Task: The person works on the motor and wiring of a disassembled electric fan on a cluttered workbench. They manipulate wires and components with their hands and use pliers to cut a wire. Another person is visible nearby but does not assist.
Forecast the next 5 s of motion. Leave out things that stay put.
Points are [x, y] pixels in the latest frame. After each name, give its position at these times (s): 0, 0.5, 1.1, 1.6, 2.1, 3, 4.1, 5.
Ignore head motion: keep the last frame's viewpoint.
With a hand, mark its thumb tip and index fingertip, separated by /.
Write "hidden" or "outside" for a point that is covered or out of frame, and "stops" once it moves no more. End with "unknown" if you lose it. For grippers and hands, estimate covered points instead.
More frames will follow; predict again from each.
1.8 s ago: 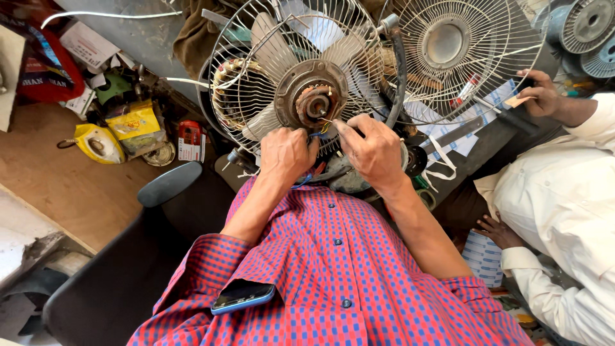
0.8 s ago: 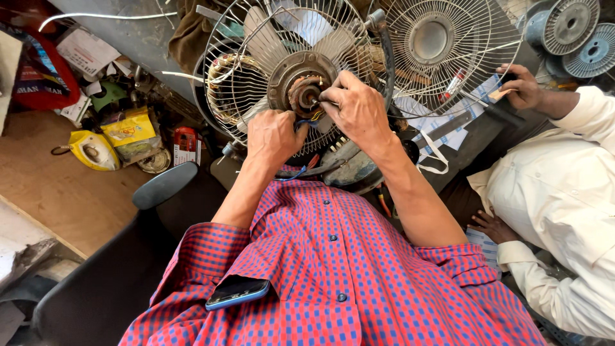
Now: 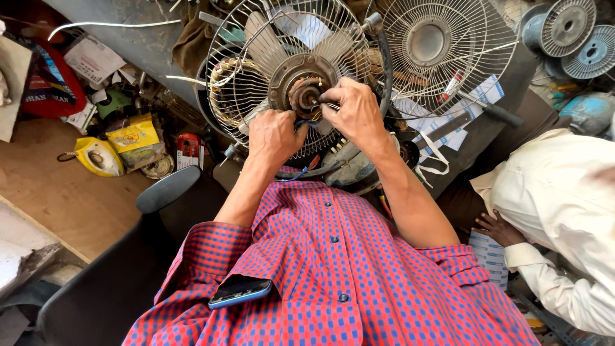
disassembled table fan with exposed motor: [304, 87] [304, 87] [302, 85] [303, 89] [296, 91] [294, 91] [304, 103] [303, 97]
short white wire sleeve: hidden hidden hidden [330, 97] [321, 96] [326, 82] [438, 172] [438, 172]
left hand: [308, 126]/[290, 127] [307, 127]/[290, 126] [307, 124]/[286, 122] [305, 124]/[286, 117] [300, 124]/[279, 118] [297, 124]/[277, 116] [318, 177]/[312, 185] [301, 167]/[297, 173]
right hand: [323, 107]/[325, 98] [318, 109]/[323, 98] [319, 104]/[320, 92] [322, 114]/[321, 104] [315, 114]/[325, 103] [320, 88]/[329, 79] [325, 142]/[337, 111] [307, 130]/[318, 111]

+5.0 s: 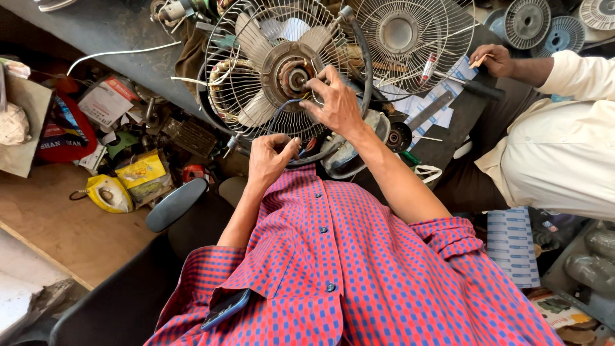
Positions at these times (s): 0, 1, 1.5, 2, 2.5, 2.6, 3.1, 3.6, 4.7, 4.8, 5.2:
disassembled table fan with exposed motor: [292, 74] [301, 78] [307, 80] [309, 79] stops
left hand: [297, 139]/[296, 148] [310, 114]/[301, 135] [318, 115]/[297, 115] [319, 113]/[298, 112] [317, 111]/[302, 106] [316, 112]/[297, 108] [316, 115]/[293, 106] stops
right hand: [300, 106]/[307, 87] [399, 142]/[408, 132] [336, 108]/[338, 88] [342, 102]/[339, 81] [334, 96]/[325, 92] [335, 95]/[327, 91] [336, 99]/[330, 95] [330, 103]/[324, 94] stops

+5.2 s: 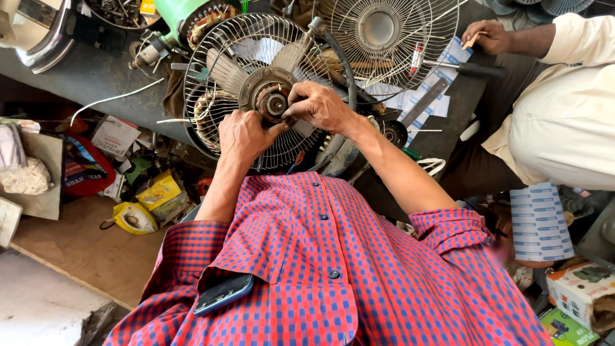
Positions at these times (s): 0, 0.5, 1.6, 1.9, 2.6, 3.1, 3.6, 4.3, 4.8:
disassembled table fan with exposed motor: [270, 96] [270, 97] [264, 97] [263, 97] [261, 94] [262, 93] [263, 91] [261, 92] [258, 92]
left hand: [287, 129]/[259, 126] [289, 128]/[260, 125] [274, 131]/[259, 141] [284, 125]/[264, 125] [282, 119]/[259, 125] [283, 119]/[264, 125] [280, 120]/[261, 128] [278, 113]/[256, 122] [276, 112]/[255, 124]
right hand: [294, 121]/[286, 116] [300, 117]/[286, 115] [295, 106]/[285, 108] [295, 109]/[282, 108] [292, 109]/[281, 109] [285, 116]/[280, 108] [285, 113]/[281, 106] stops

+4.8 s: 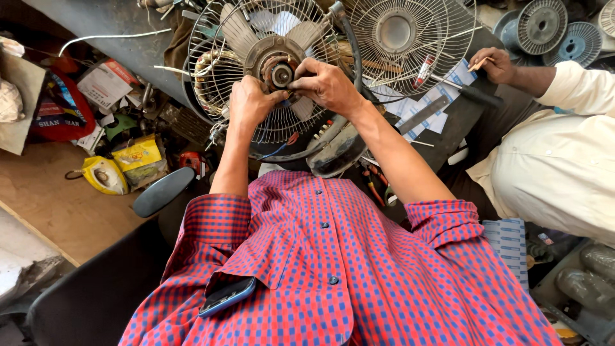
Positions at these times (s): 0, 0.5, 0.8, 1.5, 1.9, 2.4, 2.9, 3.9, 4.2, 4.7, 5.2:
disassembled table fan with exposed motor: [275, 67] [275, 63] [275, 63] [276, 62] [275, 59] [268, 67] [295, 63] stops
left hand: [286, 95]/[261, 102] [287, 97]/[261, 104] [286, 96]/[262, 103] [288, 95]/[260, 106] [285, 96]/[260, 112] [289, 99]/[261, 107] [301, 111]/[298, 119] [334, 141]/[332, 142] [332, 146]/[327, 143] [334, 142]/[330, 146] [331, 133]/[324, 147]
right hand: [296, 94]/[292, 85] [294, 92]/[288, 83] [296, 91]/[285, 84] [295, 90]/[291, 77] [300, 83]/[294, 66] [294, 85]/[291, 76] [311, 121]/[300, 96] [335, 156]/[327, 121] [333, 156]/[327, 117] [336, 147]/[326, 122] outside

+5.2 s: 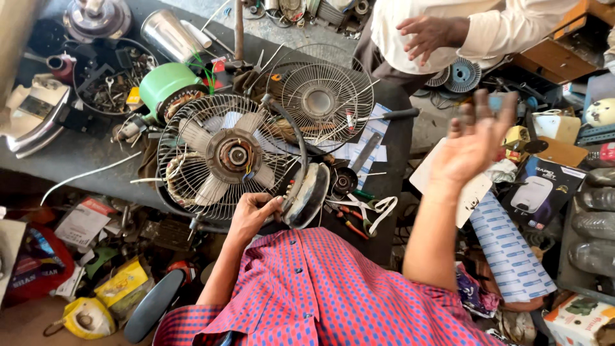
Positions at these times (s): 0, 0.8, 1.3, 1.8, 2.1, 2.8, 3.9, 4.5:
disassembled table fan with exposed motor: [234, 156] [234, 156] [234, 156] [234, 156] [234, 156] [222, 158] stops
left hand: [280, 199]/[280, 212] [286, 208]/[285, 213] [288, 208]/[286, 214] [279, 205]/[282, 203] [246, 192]/[238, 179] [246, 177]/[233, 155] stops
right hand: [485, 122]/[508, 98] [343, 155]/[341, 129] [289, 214]/[277, 196] [292, 207]/[290, 203] [297, 191]/[294, 188] [251, 166]/[240, 156] [248, 169]/[244, 164] [248, 167]/[244, 163]

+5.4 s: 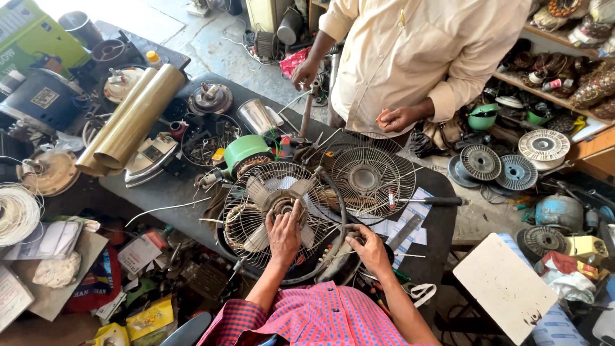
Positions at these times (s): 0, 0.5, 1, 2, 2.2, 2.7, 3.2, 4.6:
disassembled table fan with exposed motor: [283, 208] [300, 214] [300, 214] [300, 214] [300, 214] [300, 214] [300, 214] [306, 215]
left hand: [294, 222]/[295, 198] [327, 252]/[328, 217] [327, 252]/[330, 217] [327, 243]/[338, 218] [324, 251]/[334, 218] [327, 250]/[331, 215] [327, 248]/[331, 215] [298, 231]/[300, 207]
right hand: [346, 239]/[346, 227] [338, 242]/[337, 217] [346, 243]/[336, 227] [341, 250]/[340, 224] [341, 246]/[342, 219] [339, 248]/[341, 217] [338, 246]/[341, 214] [328, 242]/[330, 243]

